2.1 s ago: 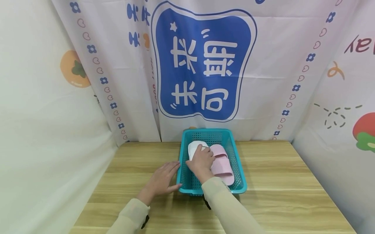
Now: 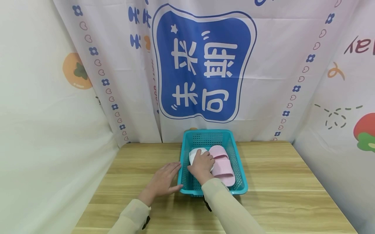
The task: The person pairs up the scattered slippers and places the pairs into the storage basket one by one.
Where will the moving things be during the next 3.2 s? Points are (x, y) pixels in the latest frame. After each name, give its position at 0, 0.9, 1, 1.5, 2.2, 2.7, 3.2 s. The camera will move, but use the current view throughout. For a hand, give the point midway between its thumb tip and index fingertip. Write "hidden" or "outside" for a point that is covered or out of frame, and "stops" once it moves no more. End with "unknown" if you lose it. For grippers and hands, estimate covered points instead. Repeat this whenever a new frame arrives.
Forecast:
right hand: (189, 158) (187, 157) (188, 157) (190, 155) (194, 151) (202, 148) (213, 146)

